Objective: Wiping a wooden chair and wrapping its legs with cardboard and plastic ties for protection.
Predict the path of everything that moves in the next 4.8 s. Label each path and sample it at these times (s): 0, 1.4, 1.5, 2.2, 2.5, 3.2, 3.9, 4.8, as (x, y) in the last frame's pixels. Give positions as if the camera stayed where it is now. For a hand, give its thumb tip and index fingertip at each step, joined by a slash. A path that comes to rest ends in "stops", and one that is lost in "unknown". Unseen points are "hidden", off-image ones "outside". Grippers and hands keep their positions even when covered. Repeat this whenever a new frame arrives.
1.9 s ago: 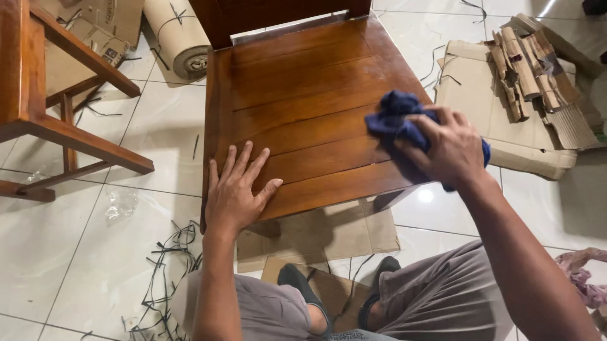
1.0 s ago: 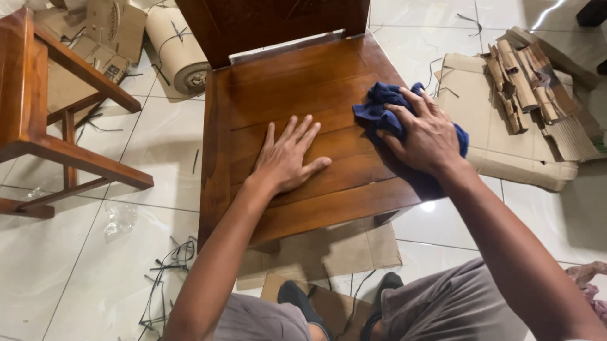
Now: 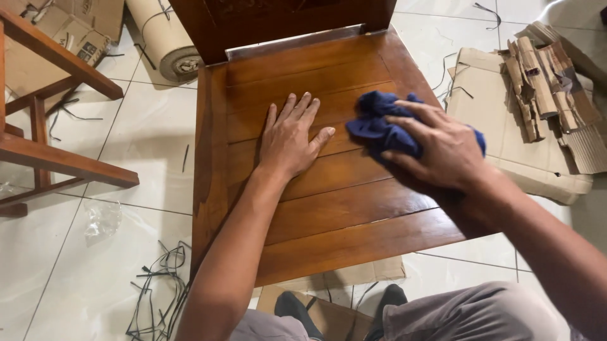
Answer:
dark blue cloth: (406, 133) (317, 66) (294, 71) (247, 85) (329, 73) (427, 157) (320, 186) (247, 97)
left hand: (333, 129)/(316, 102) (315, 126)/(305, 108) (302, 125)/(294, 116) (289, 132)/(291, 134) (310, 122)/(309, 115) (324, 167)/(317, 140) (228, 186)/(212, 161) (231, 189)/(210, 164)
right hand: (390, 154)/(390, 113) (288, 82)/(305, 49) (271, 91)/(282, 57) (226, 109)/(223, 78) (304, 92)/(315, 62) (401, 176)/(407, 142) (297, 217)/(296, 178) (217, 113)/(224, 80)

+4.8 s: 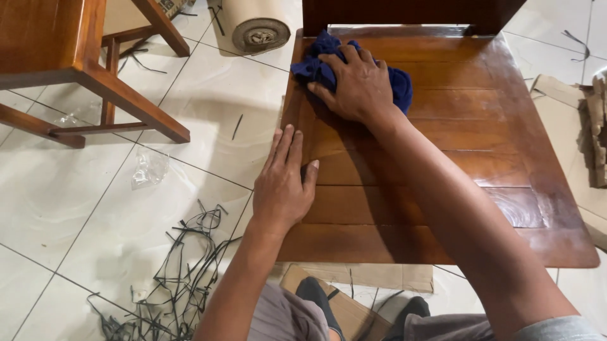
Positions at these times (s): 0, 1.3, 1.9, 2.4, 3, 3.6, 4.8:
dark blue cloth: (343, 76) (361, 178) (478, 192) (420, 207) (509, 182) (492, 182) (510, 181)
left hand: (314, 164)/(297, 135) (334, 177)/(328, 138) (339, 186)/(332, 154) (334, 180)/(332, 155) (337, 186)/(330, 156) stops
right hand: (311, 86)/(325, 55) (328, 206)/(329, 175) (444, 208)/(453, 173) (385, 225)/(392, 191) (477, 189)/(490, 160) (455, 192)/(470, 159) (474, 187)/(490, 158)

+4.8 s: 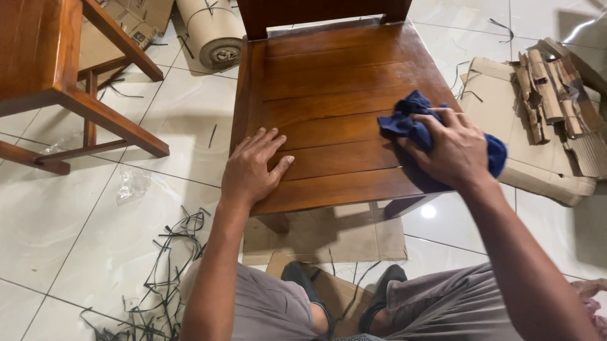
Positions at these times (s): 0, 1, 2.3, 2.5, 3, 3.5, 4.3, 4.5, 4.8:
dark blue cloth: (434, 134) (413, 128) (348, 137) (332, 131) (339, 143) (302, 150) (263, 168) (268, 174) (252, 175)
left hand: (291, 158)/(284, 138) (289, 158)/(283, 138) (288, 158)/(283, 138) (288, 156)/(283, 138) (284, 186)/(275, 158) (280, 189)/(265, 167) (235, 200)/(227, 182) (233, 210)/(229, 190) (221, 221)/(235, 192)
right hand: (408, 145)/(416, 119) (387, 141)/(394, 112) (329, 154)/(330, 124) (311, 151)/(312, 121) (320, 162)/(319, 133) (288, 178)/(280, 147) (250, 198)/(241, 169) (255, 202)/(250, 176) (235, 204)/(229, 176)

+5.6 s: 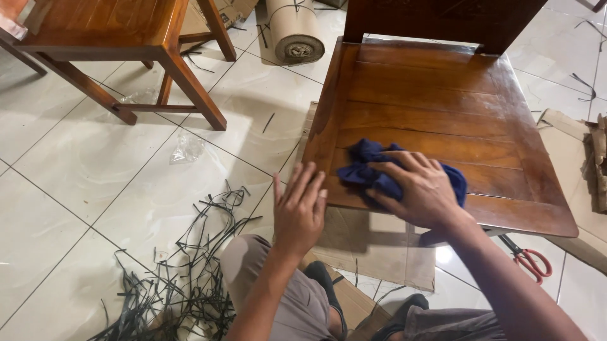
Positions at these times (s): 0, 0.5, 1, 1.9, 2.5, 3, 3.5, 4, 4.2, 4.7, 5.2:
dark blue cloth: (394, 175) (403, 158) (356, 117) (349, 97) (347, 81) (359, 82) (354, 60) (399, 68) (449, 74) (488, 130) (520, 151)
left hand: (323, 191)/(322, 172) (362, 175)/(350, 140) (330, 140)/(324, 110) (342, 149)/(327, 122) (343, 144)/(330, 116) (341, 113)/(332, 97) (348, 110)/(336, 87) (346, 109)/(335, 85) (344, 110)/(334, 87) (354, 113)/(348, 94) (466, 157)/(466, 124)
right hand: (374, 195)/(375, 169) (380, 175)/(384, 146) (340, 138)/(334, 112) (330, 111)/(332, 90) (327, 93)/(330, 75) (339, 93)/(343, 74) (332, 67)/(342, 48) (374, 75)/(389, 58) (425, 74)/(445, 56) (461, 136)/(474, 117) (491, 147)/(508, 137)

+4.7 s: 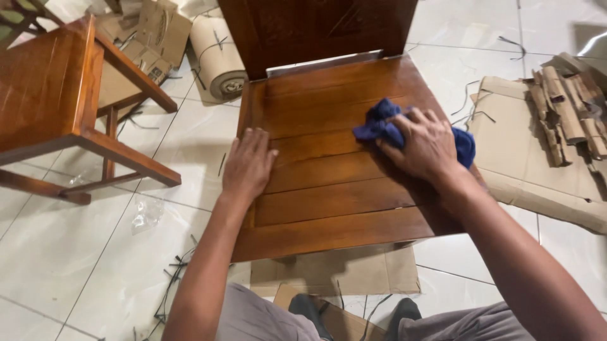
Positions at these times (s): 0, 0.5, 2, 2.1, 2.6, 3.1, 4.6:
dark blue cloth: (406, 133) (444, 142) (449, 151) (453, 166) (477, 200) (487, 195) (430, 198)
glossy brown wooden chair: (343, 147) (343, 147) (343, 147) (343, 147) (343, 147) (343, 147) (312, 127)
left hand: (275, 152)/(265, 133) (393, 164)/(386, 130) (387, 157)/(388, 138) (388, 162)/(390, 144) (402, 245)/(411, 197) (409, 226)/(397, 196) (308, 178)/(310, 176)
right hand: (383, 145)/(390, 122) (417, 145)/(430, 131) (421, 158)/(434, 135) (423, 170)/(436, 146) (454, 205)/(470, 184) (463, 195)/(480, 171) (424, 176)/(426, 179)

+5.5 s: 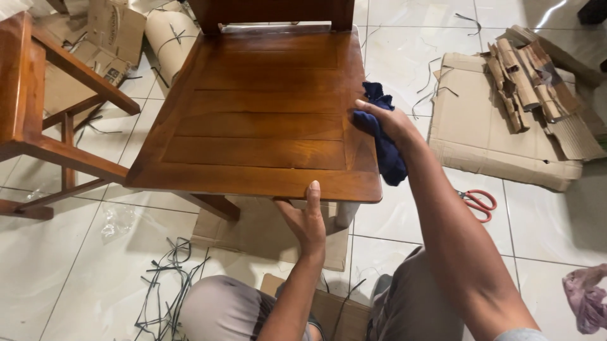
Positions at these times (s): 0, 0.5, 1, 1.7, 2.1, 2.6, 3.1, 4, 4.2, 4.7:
dark blue cloth: (381, 133) (366, 139) (319, 170) (375, 212) (440, 230) (494, 246) (505, 256) stops
glossy brown wooden chair: (264, 109) (254, 111) (253, 104) (246, 97) (247, 87) stops
red-handled scissors: (470, 201) (470, 201) (470, 201) (470, 201) (470, 201) (470, 201) (470, 201) (470, 201) (489, 178) (473, 200)
left hand: (321, 182)/(279, 177) (295, 185)/(265, 177) (227, 174)/(215, 157) (257, 203)/(253, 207) (342, 215)/(335, 211) (444, 206)/(445, 191) (451, 182)/(452, 169) (486, 168)/(484, 159) (484, 159)/(482, 151) (464, 162)/(456, 157)
right hand: (357, 110)/(364, 119) (345, 137)/(343, 124) (305, 141)/(310, 149) (344, 202)/(356, 190) (410, 225)/(417, 208) (473, 242)/(478, 222) (509, 206)/(513, 188) (533, 188)/(532, 178) (527, 181)/(524, 174) (506, 181)/(505, 177)

